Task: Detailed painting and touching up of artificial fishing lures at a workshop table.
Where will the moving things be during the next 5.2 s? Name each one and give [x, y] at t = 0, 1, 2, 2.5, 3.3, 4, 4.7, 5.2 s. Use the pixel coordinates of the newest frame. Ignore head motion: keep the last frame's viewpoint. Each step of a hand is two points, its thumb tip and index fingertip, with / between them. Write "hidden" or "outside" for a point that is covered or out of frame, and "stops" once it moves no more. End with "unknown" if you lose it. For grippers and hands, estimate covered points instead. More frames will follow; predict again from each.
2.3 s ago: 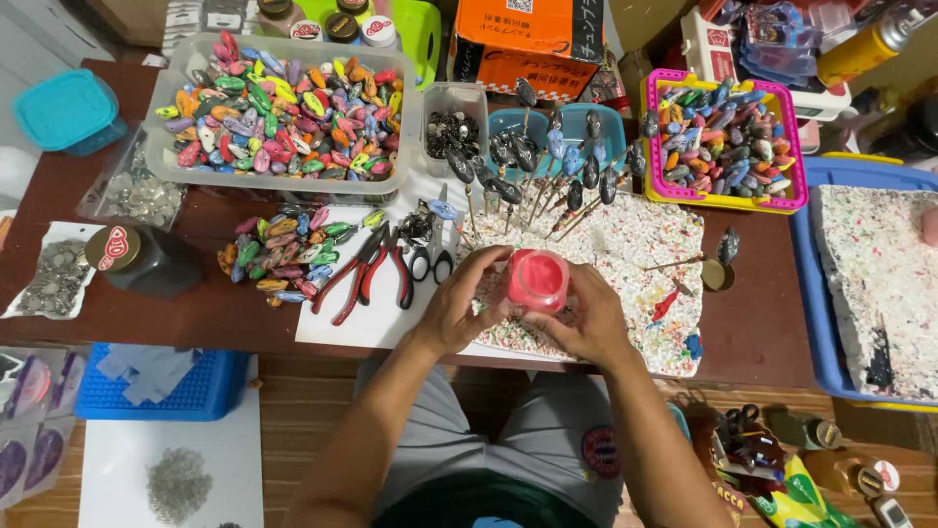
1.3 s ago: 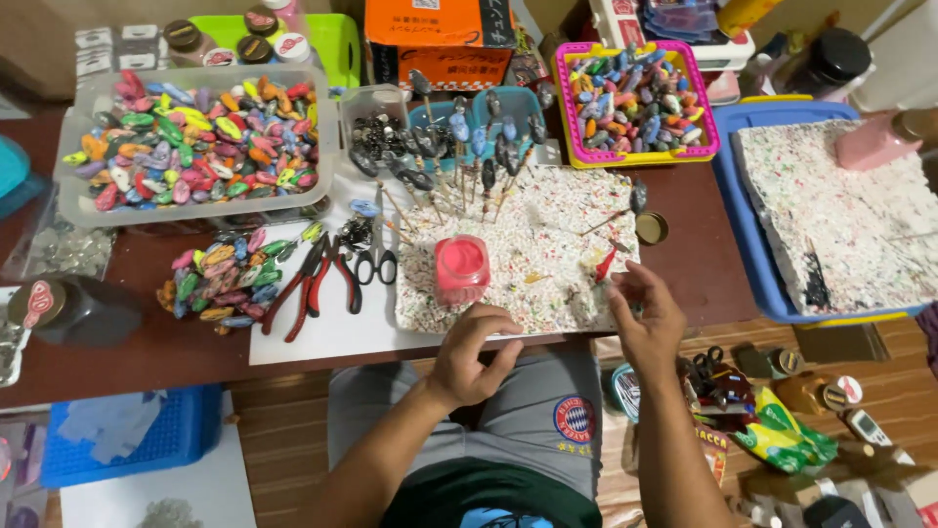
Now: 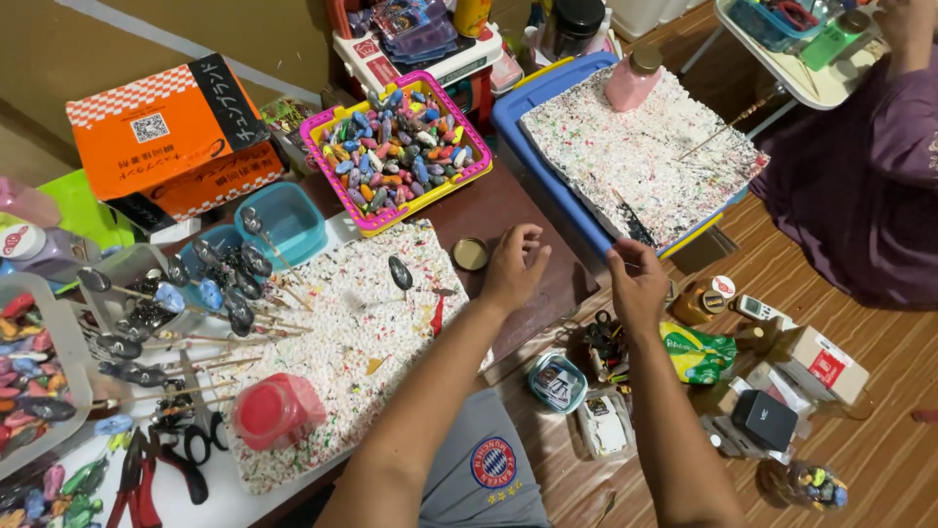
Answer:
dark lure on a paint-stained skewer: [400, 273] [400, 273] [400, 273] [400, 273] [400, 273] [400, 273] [404, 282] [397, 352]
dark lure on a wooden skewer: [768, 92] [768, 92] [763, 123] [768, 100] [598, 289] [123, 487] outside outside
left hand: [547, 249]/[538, 231] [547, 243]/[533, 216] [552, 249]/[538, 221] [556, 255]/[538, 226] [577, 284]/[567, 251] [232, 489]/[261, 437] outside/[114, 522] outside
right hand: [608, 253]/[619, 240] [653, 157]/[676, 170] [691, 158]/[689, 152] [689, 154]/[686, 152] [611, 286]/[601, 282] [340, 466]/[332, 454] [373, 321]/[369, 321] [317, 371]/[304, 379]

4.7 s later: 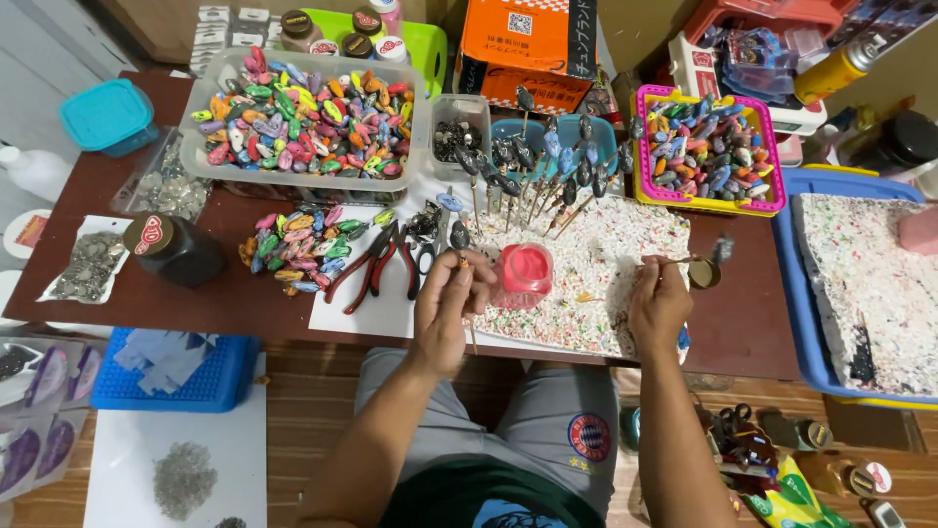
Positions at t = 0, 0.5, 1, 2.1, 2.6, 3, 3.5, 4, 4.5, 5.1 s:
dark lure on a paint-stained skewer: [723, 249] [759, 288] [669, 258] [661, 256] [635, 262] [629, 266] [702, 251] [695, 317] stops
dark lure on a wooden skewer: [459, 235] [454, 232] [464, 235] [464, 245] [466, 251] [465, 257] [467, 262] [482, 292] [494, 303] [495, 304]
left hand: [462, 272]/[482, 258] [455, 260]/[484, 251] [473, 253]/[501, 254] [470, 262]/[493, 271] [470, 269]/[493, 280] [470, 276]/[492, 285] [470, 276]/[494, 288] [488, 300]/[514, 301] [491, 310]/[515, 318] [491, 312]/[515, 317]
right hand: [651, 263]/[640, 261] [635, 264]/[606, 263] [562, 257]/[557, 281] [557, 257]/[549, 261] [541, 262]/[533, 258] [541, 266]/[533, 262] [591, 266]/[578, 263] [591, 288]/[563, 280] [563, 305]/[555, 296] [554, 303]/[549, 297]

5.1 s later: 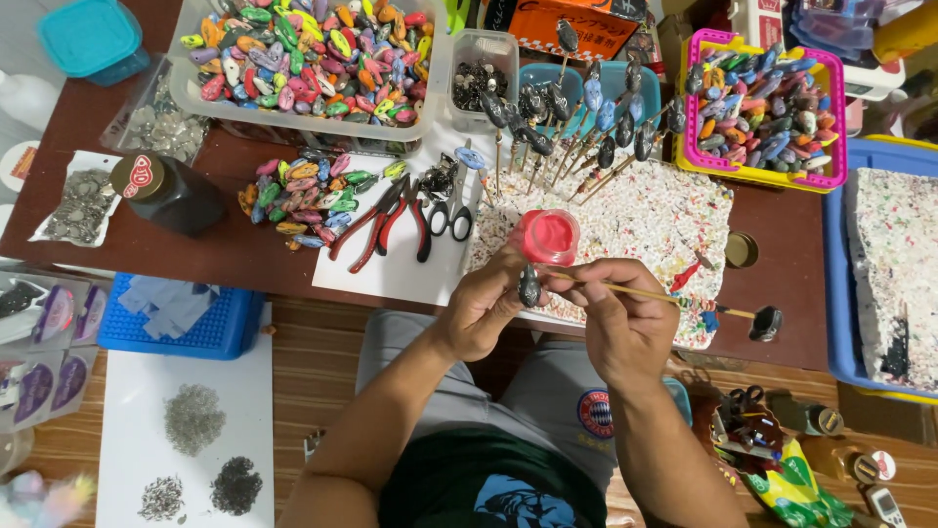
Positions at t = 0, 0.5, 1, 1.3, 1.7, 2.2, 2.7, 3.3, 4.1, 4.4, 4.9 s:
dark lure on a paint-stained skewer: [765, 323] [775, 320] [759, 269] [703, 247] [685, 246] [769, 249] [786, 300] [764, 283] [760, 289] [760, 297] [856, 275]
dark lure on a wooden skewer: [529, 286] [527, 286] [502, 266] [495, 256] [493, 254] [513, 254] [521, 271] [521, 276] [520, 279] [520, 279] [534, 263]
left hand: [523, 293]/[548, 299] [523, 292]/[543, 300] [498, 276]/[521, 289] [494, 266]/[518, 276] [492, 262]/[513, 271] [505, 262]/[524, 244] [513, 263]/[542, 268] [510, 266]/[535, 276] [511, 268]/[537, 280] [509, 267]/[534, 279] [532, 279]/[531, 250]
right hand: [592, 286]/[586, 278] [608, 300]/[596, 298] [623, 238]/[610, 234] [583, 235]/[574, 229] [578, 234]/[571, 230] [617, 240]/[605, 240] [624, 298]/[605, 288] [599, 293]/[587, 291] [581, 291]/[573, 283] [596, 286]/[584, 279] [686, 237]/[666, 232]

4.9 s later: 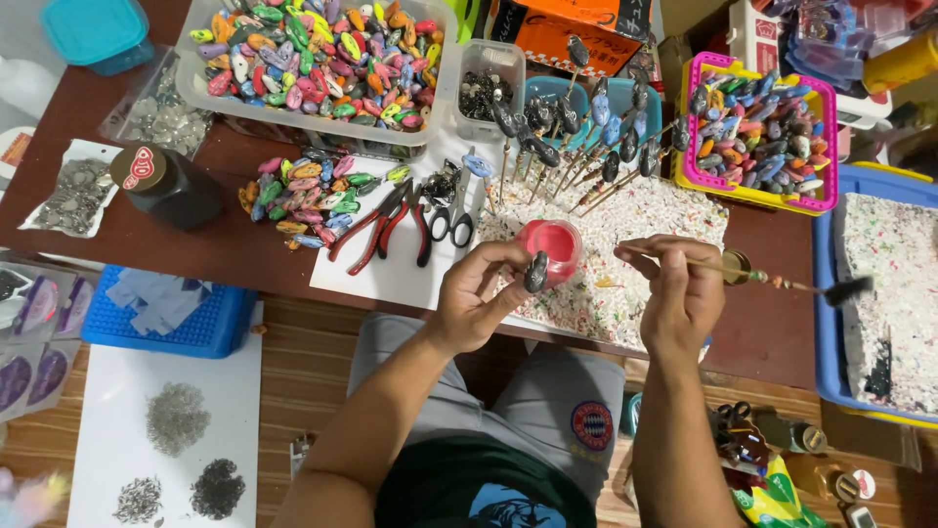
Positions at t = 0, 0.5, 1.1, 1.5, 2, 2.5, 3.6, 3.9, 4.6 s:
dark lure on a paint-stained skewer: [846, 290] [704, 265] [668, 252] [668, 256] [685, 242] [612, 217] [603, 225] stops
dark lure on a wooden skewer: [536, 271] [529, 269] [520, 254] [504, 245] [471, 228] [444, 227] [697, 281] [846, 260] [694, 97]
left hand: [535, 287]/[533, 259] [535, 287]/[526, 256] [518, 276]/[520, 270] [502, 271]/[509, 268] [487, 260]/[499, 253] [478, 262]/[492, 248] [599, 331]/[608, 318] [620, 323]/[629, 295] [611, 311]/[621, 289]
right hand: [684, 250]/[664, 245] [608, 250]/[609, 249] [593, 255]/[591, 255] [593, 256]/[594, 257] [597, 252]/[597, 250] [571, 251]/[572, 245] [616, 333]/[618, 322] [723, 274]/[712, 271] [681, 158]/[680, 151]

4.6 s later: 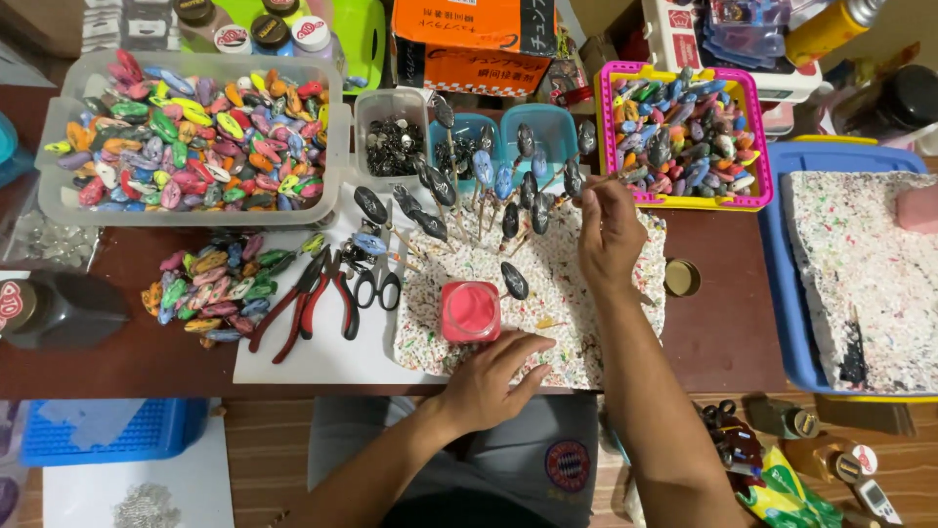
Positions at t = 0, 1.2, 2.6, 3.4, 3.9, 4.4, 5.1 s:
dark lure on a wooden skewer: [586, 136] [586, 136] [590, 139] [611, 153] stops
left hand: [546, 368]/[553, 342] [541, 369]/[549, 344] [546, 373]/[553, 350] [629, 398]/[639, 373] [836, 338]/[845, 319] [815, 313]/[812, 292] [803, 317]/[792, 294]
right hand: [594, 192]/[591, 185] [581, 196]/[578, 185] [576, 203]/[579, 187] [786, 330]/[786, 325] [813, 348]/[817, 346] [825, 351]/[830, 348] [921, 306]/[929, 311]

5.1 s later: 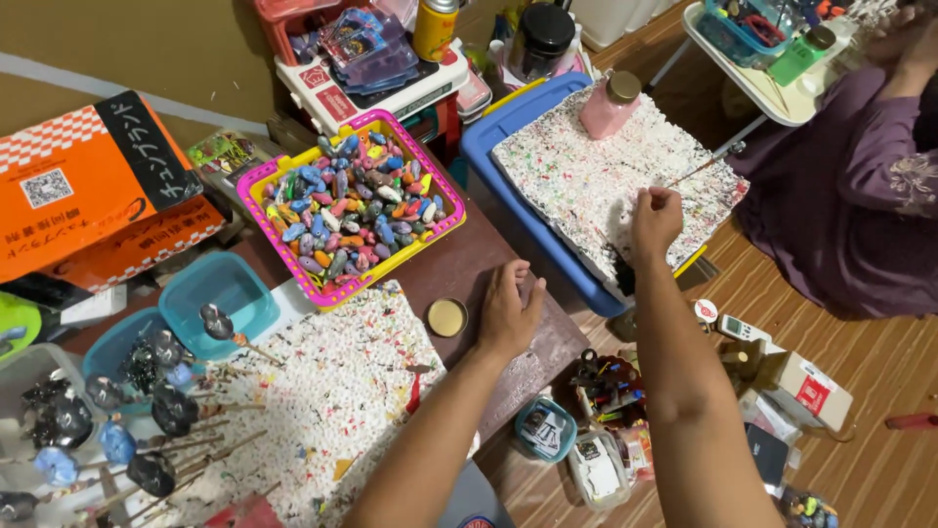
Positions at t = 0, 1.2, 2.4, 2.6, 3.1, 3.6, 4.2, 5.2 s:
open jar of red paint: [242, 516] [242, 516] [242, 516] [242, 516] [242, 516] [213, 516] outside outside
dark lure on a paint-stained skewer: [195, 500] [195, 500] [195, 500] [195, 500] [195, 500] [195, 500] [351, 524] outside
dark lure on a wooden skewer: [736, 147] [718, 158] [497, 357] [355, 478] outside outside outside outside
left hand: [543, 282]/[527, 265] [553, 279]/[537, 263] [414, 445]/[406, 408] outside/[327, 501] outside outside outside outside
right hand: [642, 191]/[650, 191] [674, 180]/[669, 177] [458, 380]/[448, 380] [360, 477]/[353, 476] outside [253, 482]/[256, 470] [305, 446]/[291, 447] outside

